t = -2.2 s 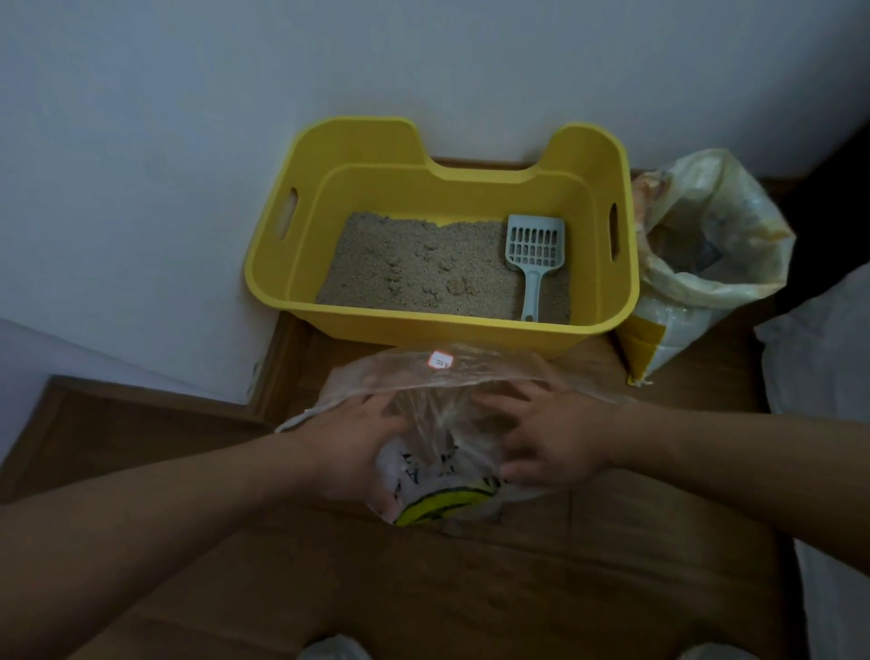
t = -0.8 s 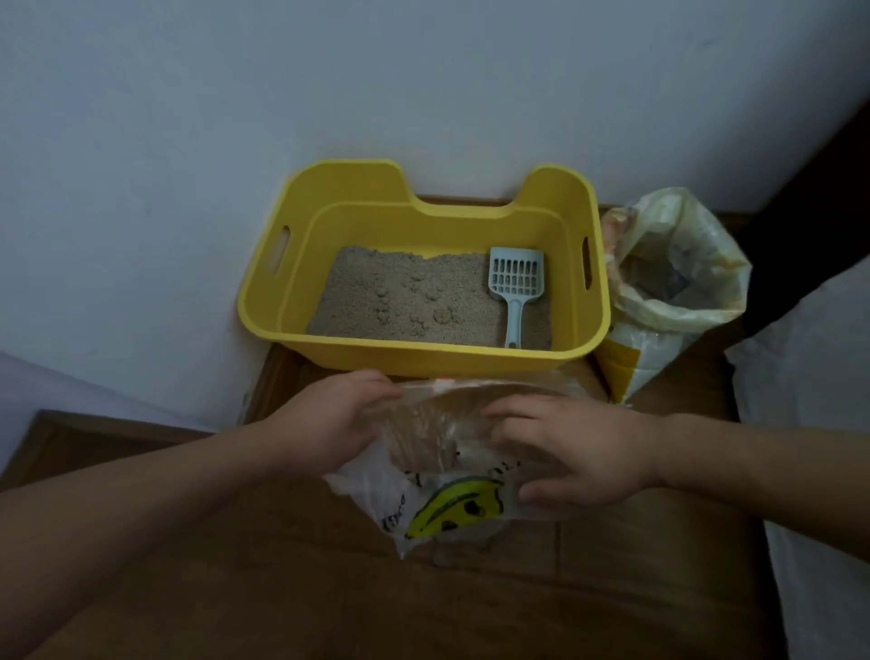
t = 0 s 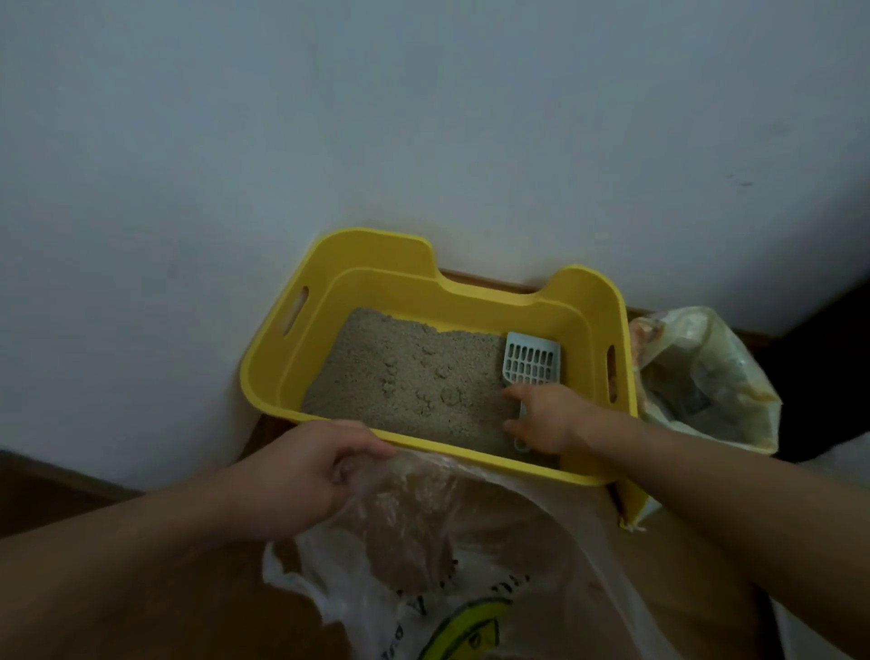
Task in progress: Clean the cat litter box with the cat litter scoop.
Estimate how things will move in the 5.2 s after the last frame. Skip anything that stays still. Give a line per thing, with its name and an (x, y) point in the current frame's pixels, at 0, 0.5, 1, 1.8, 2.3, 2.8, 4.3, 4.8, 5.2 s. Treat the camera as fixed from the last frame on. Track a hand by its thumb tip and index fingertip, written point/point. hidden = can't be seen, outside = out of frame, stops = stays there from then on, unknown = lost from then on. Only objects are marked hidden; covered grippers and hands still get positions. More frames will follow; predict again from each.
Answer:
clear plastic bag with smiley face: (469, 565) (465, 555) (465, 560) (454, 571) (436, 552) (432, 533) (419, 539) (426, 551) (422, 551)
light blue litter scoop: (530, 370) (531, 372) (513, 360) (532, 411) (499, 410) (434, 394) (387, 361) (409, 355) (428, 360)
left hand: (356, 482)/(401, 455) (359, 486)/(402, 443) (361, 483)/(403, 444) (354, 479)/(395, 438) (341, 470)/(376, 423) (337, 454)/(349, 439) (334, 435)/(353, 421) (332, 439)/(349, 423) (326, 448)/(356, 418)
right hand: (504, 418)/(503, 387) (497, 425)/(511, 418) (524, 402)/(517, 395) (570, 413)/(572, 411) (540, 407)/(538, 406) (476, 390)/(459, 386) (449, 374)/(433, 373) (478, 370)/(462, 371) (505, 371)/(484, 373)

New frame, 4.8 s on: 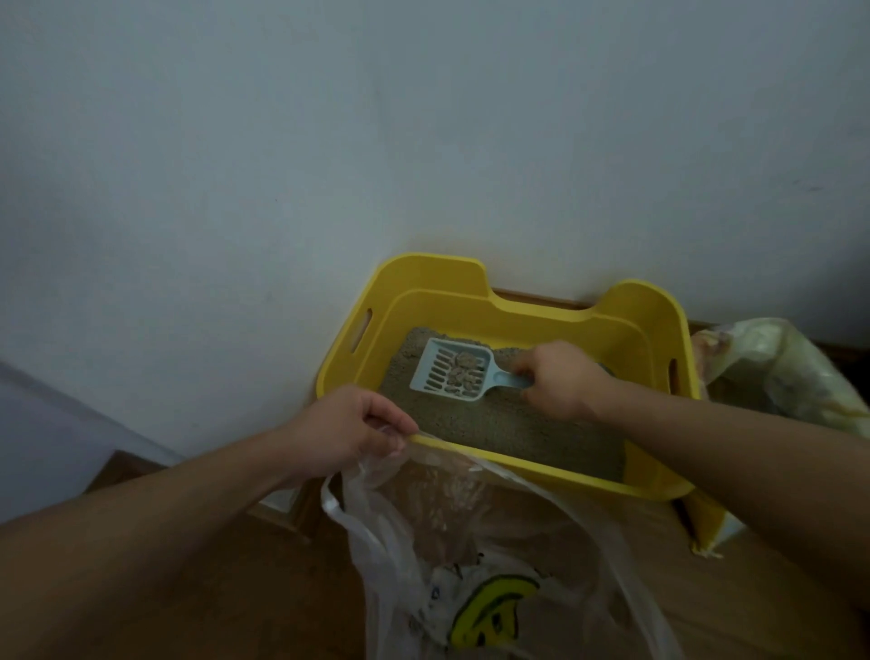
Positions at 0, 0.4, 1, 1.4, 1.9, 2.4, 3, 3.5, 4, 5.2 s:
clear plastic bag with smiley face: (489, 558) (485, 558) (490, 583) (497, 604) (493, 597) (499, 600) (493, 582) (502, 571) (492, 556) (472, 516)
light blue litter scoop: (465, 372) (485, 377) (502, 425) (497, 531) (481, 531) (479, 517) (500, 470) (580, 402) (585, 401) (440, 360)
left hand: (398, 447)/(414, 432) (393, 455)/(420, 427) (372, 466)/(422, 421) (371, 473)/(421, 423) (379, 464)/(424, 422) (381, 465)/(428, 421) (374, 461)/(420, 421) (395, 454)/(432, 420) (407, 441)/(434, 413) (404, 445)/(429, 413)
right hand: (534, 385)/(518, 386) (562, 385)/(540, 387) (592, 437)/(568, 423) (591, 519)/(561, 511) (566, 516)/(539, 510) (568, 493)/(544, 510) (593, 477)/(556, 452) (642, 407)/(653, 416) (617, 400)/(619, 394) (477, 370)/(463, 361)

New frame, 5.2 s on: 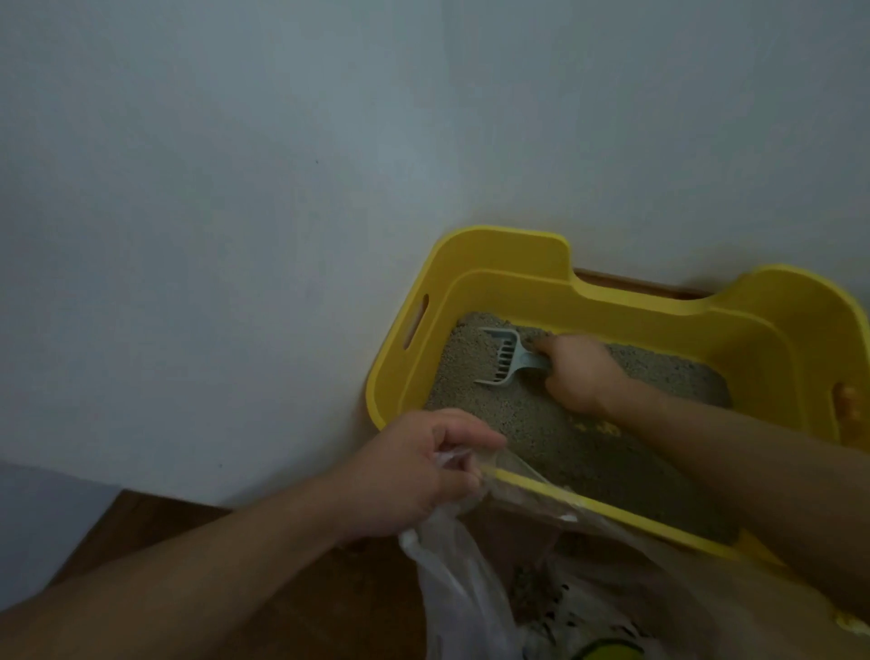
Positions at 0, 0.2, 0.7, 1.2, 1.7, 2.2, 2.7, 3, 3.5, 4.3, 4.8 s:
clear plastic bag with smiley face: (571, 592) (568, 595) (574, 609) (583, 632) (587, 656) outside outside outside outside outside (607, 653)
light blue litter scoop: (507, 357) (506, 357) (507, 355) (539, 360) (584, 387) (620, 568) (605, 626) (594, 612) (591, 582) (656, 438) (723, 413)
left hand: (475, 481)/(509, 443) (471, 480)/(505, 442) (469, 477)/(507, 444) (473, 476)/(509, 444) (449, 493)/(491, 448) (426, 503)/(491, 461) (440, 512)/(495, 467) (447, 512)/(496, 461) (445, 507)/(499, 463) (440, 505)/(494, 464) (475, 485)/(516, 445)
right hand: (554, 372)/(535, 359) (557, 373)/(531, 346) (583, 369)/(551, 356) (630, 384)/(592, 371) (695, 412)/(652, 392) (766, 564)/(711, 543) (744, 605)/(687, 596) (731, 591)/(725, 636) (727, 568)/(676, 579) (803, 462)/(747, 442) (803, 416)/(813, 429)

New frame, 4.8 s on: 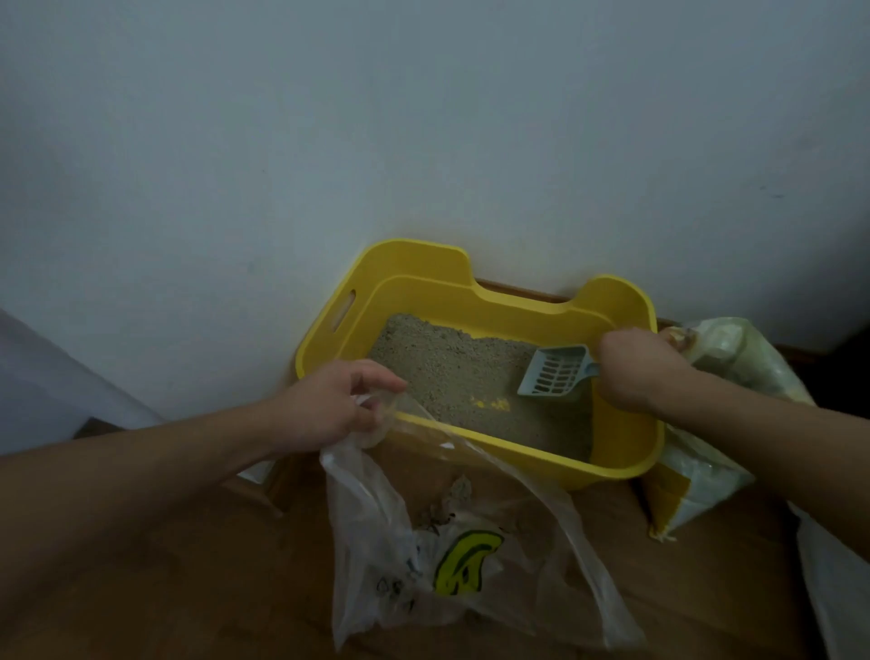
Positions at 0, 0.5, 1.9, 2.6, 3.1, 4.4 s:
clear plastic bag with smiley face: (465, 531) (455, 507) (429, 476) (434, 480) (438, 484) (445, 495)
light blue litter scoop: (560, 372) (525, 359) (424, 336) (418, 343) (413, 348) (401, 345)
left hand: (376, 419)/(408, 388) (393, 398)/(416, 378) (383, 392)/(405, 371) stops
right hand: (607, 370)/(610, 377) (557, 358)/(561, 359) (461, 339)/(449, 337) (461, 350)/(444, 344) (459, 355)/(440, 349) (464, 359)/(442, 353)

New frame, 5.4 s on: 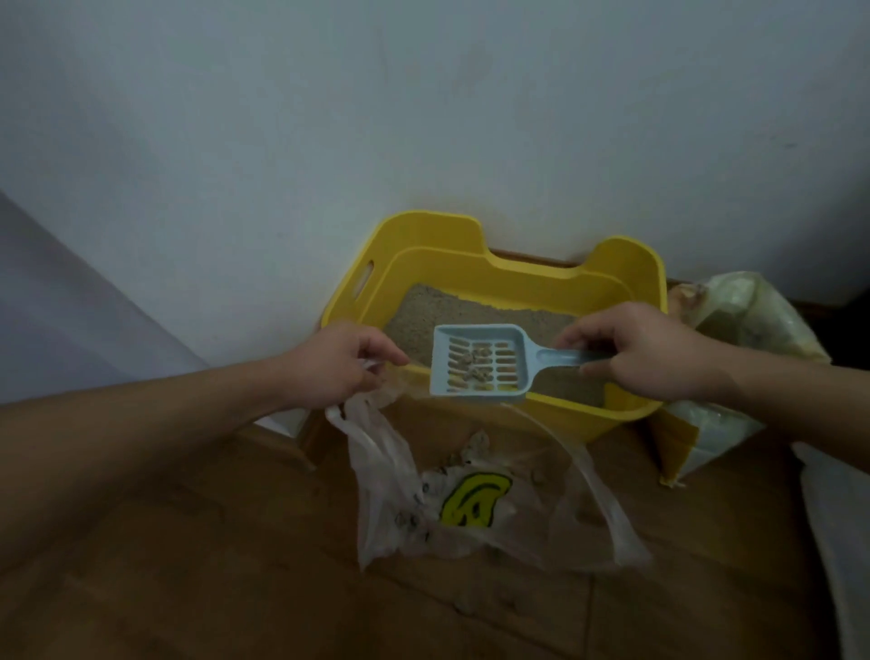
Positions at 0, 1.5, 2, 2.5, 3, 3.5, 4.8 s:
clear plastic bag with smiley face: (476, 479) (478, 500) (478, 493) (476, 478) (473, 470) (465, 446) (459, 466)
light blue litter scoop: (496, 361) (476, 428) (477, 422) (492, 385) (477, 322) (438, 312) (440, 323)
left hand: (379, 381)/(407, 363) (396, 385)/(412, 360) (395, 384)/(412, 360) (395, 385)/(412, 362) (398, 382)/(412, 356) (395, 376)/(410, 349) (381, 387)/(398, 356)
right hand: (579, 370)/(551, 354) (553, 404)/(527, 414) (556, 396)/(536, 413) (565, 380)/(556, 376) (536, 351)/(524, 349) (473, 338)/(466, 344) (442, 344)/(448, 323)

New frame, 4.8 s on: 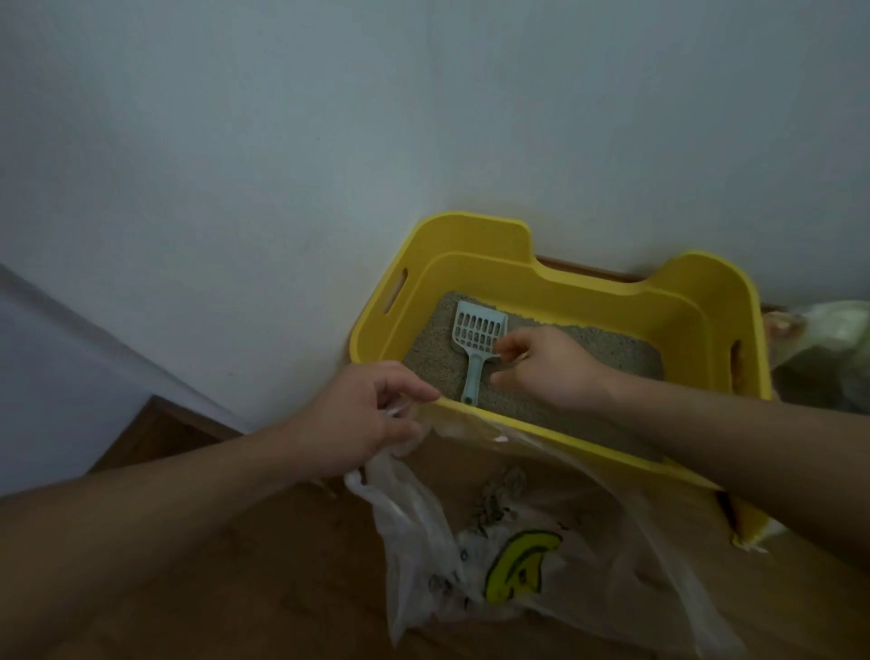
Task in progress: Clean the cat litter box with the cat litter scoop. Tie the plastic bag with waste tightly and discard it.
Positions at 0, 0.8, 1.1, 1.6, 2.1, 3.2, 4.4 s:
clear plastic bag with smiley face: (514, 538) (499, 569) (504, 568) (500, 559) (501, 555) (517, 431) (550, 430)
left hand: (420, 429)/(442, 395) (401, 477)/(422, 456) (404, 472)/(423, 452) (399, 447)/(436, 434) (438, 353)/(478, 352) (517, 207)/(522, 144) (653, 138)/(668, 178)
right hand: (488, 374)/(493, 347) (571, 516)/(576, 483) (629, 549)/(671, 556) (655, 538)/(656, 552) (600, 454)/(585, 416) (551, 215)/(538, 241) (582, 162)/(556, 204)

